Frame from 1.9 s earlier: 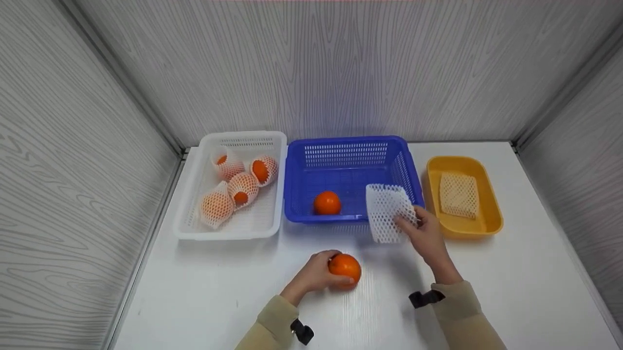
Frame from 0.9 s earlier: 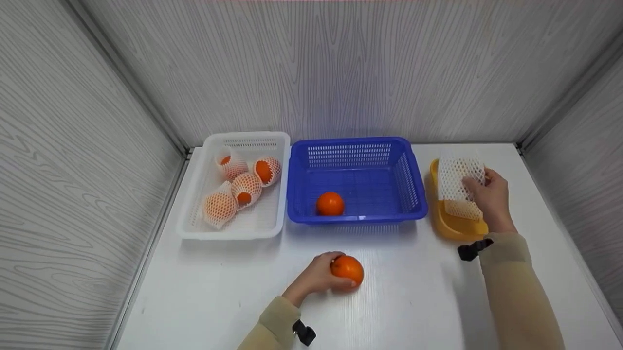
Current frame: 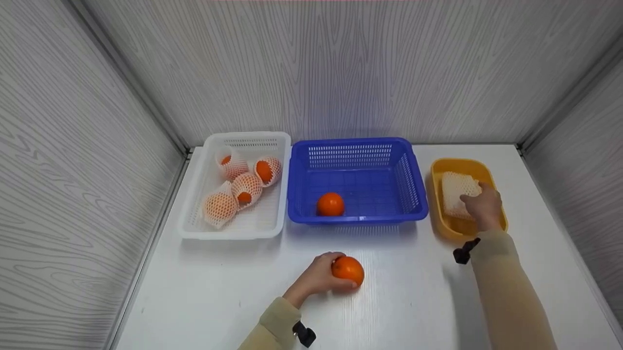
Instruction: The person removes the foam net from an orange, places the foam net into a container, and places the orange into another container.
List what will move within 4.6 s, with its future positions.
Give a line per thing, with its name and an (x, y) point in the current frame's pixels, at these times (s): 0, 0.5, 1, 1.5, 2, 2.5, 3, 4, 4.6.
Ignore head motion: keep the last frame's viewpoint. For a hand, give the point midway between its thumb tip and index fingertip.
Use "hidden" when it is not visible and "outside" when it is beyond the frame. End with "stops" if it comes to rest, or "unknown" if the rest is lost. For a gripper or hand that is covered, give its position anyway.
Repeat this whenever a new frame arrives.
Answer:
orange: (348, 273) (345, 268) (344, 258) (336, 237) (317, 196) (318, 177) (316, 177) (316, 186) (318, 202)
left hand: (347, 264) (345, 260) (345, 251) (336, 229) (318, 187) (317, 168) (314, 167) (314, 176) (311, 193)
right hand: (467, 184) (448, 180) (435, 189) (425, 197) (419, 200) stops

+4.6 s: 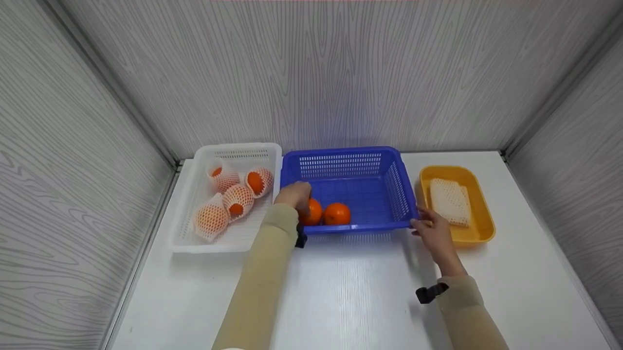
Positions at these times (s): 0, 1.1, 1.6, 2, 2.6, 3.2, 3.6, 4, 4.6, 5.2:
white foam net: (211, 219) (211, 219) (211, 219) (211, 219) (211, 219) (217, 221) (219, 222) (219, 222) (219, 207) (248, 190)
orange: (211, 219) (211, 219) (211, 219) (211, 219) (211, 219) (216, 222) (217, 223) (217, 223) (216, 209) (245, 191)
left hand: (303, 203) (293, 185) (261, 192) (240, 196) (217, 199) (214, 206) (213, 211) (212, 211) (213, 203) (239, 186)
right hand: (409, 208) (399, 204) (360, 220) (323, 236) (293, 244) (277, 247) (274, 247) (274, 247) (283, 240) (304, 227)

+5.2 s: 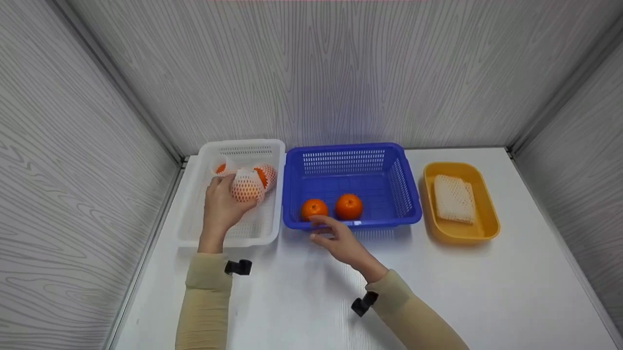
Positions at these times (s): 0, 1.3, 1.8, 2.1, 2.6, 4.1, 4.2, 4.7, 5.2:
white foam net: (247, 186) (338, 240) (345, 260) (345, 270) stops
orange: (247, 187) (339, 241) (345, 261) (346, 270) (346, 274) stops
left hand: (243, 182) (333, 237) (341, 253) (341, 263) stops
right hand: (306, 223) (347, 226) (350, 247) (352, 256) (353, 260) (347, 259) (348, 261) (350, 254) (351, 260)

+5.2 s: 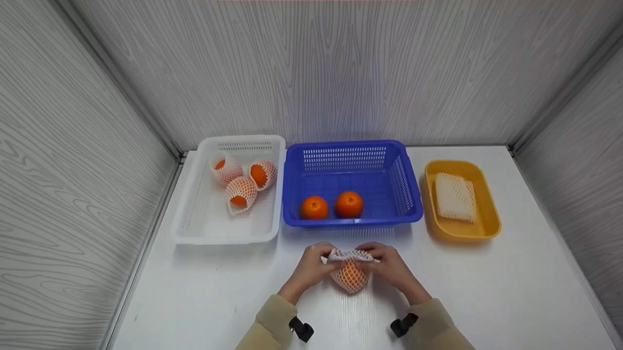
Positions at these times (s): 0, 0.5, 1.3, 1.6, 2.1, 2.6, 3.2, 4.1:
white foam net: (350, 268) (350, 268) (349, 263) (350, 262) (352, 261) (358, 247) (382, 228) (449, 188)
left hand: (340, 257) (340, 260) (345, 256) (345, 257) (346, 259) (348, 262) (348, 268) (348, 269)
right hand: (351, 258) (350, 254) (350, 251) (349, 252) (351, 252) (358, 238) (381, 221) (451, 183)

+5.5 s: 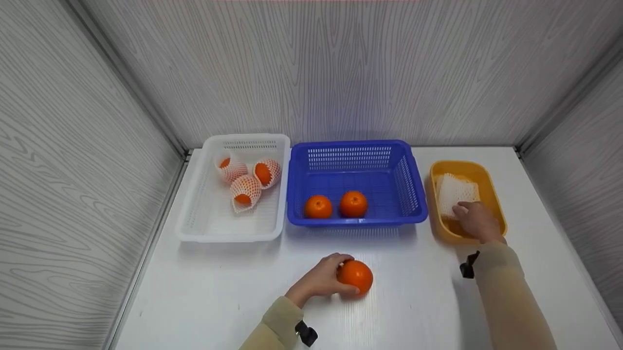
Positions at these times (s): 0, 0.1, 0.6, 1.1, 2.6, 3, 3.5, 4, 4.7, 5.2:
orange: (355, 278) (356, 278) (353, 276) (354, 271) (327, 190) (320, 172) (319, 174) (317, 179) (316, 182) (319, 185)
left hand: (352, 269) (353, 269) (351, 268) (352, 264) (324, 181) (317, 164) (317, 166) (314, 167) (317, 175) (317, 179)
right hand: (449, 201) (450, 199) (438, 197) (424, 204) (418, 204) stops

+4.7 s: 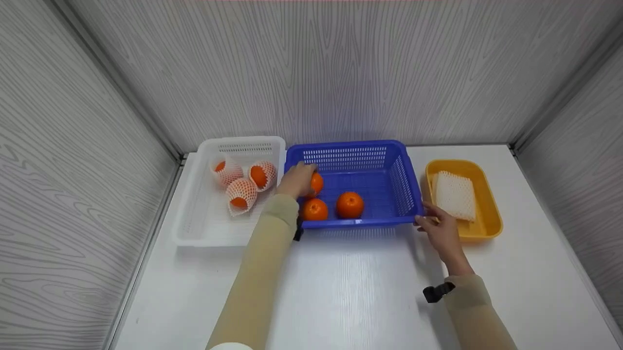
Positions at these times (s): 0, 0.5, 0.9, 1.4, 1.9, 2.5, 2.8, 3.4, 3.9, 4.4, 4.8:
orange in white foam net: (241, 193) (241, 193) (241, 193) (241, 193) (241, 193) (241, 193) (241, 193) (242, 195) (243, 199) (242, 206) (243, 208)
left hand: (312, 177) (313, 181) (314, 181) (314, 179) (295, 177) (257, 175) (245, 178) (240, 179) (241, 184) (240, 194) (244, 194)
right hand: (414, 204) (414, 204) (414, 204) (416, 200) (400, 198) (357, 213) (336, 221) (308, 233) (290, 238) (283, 241) (282, 241)

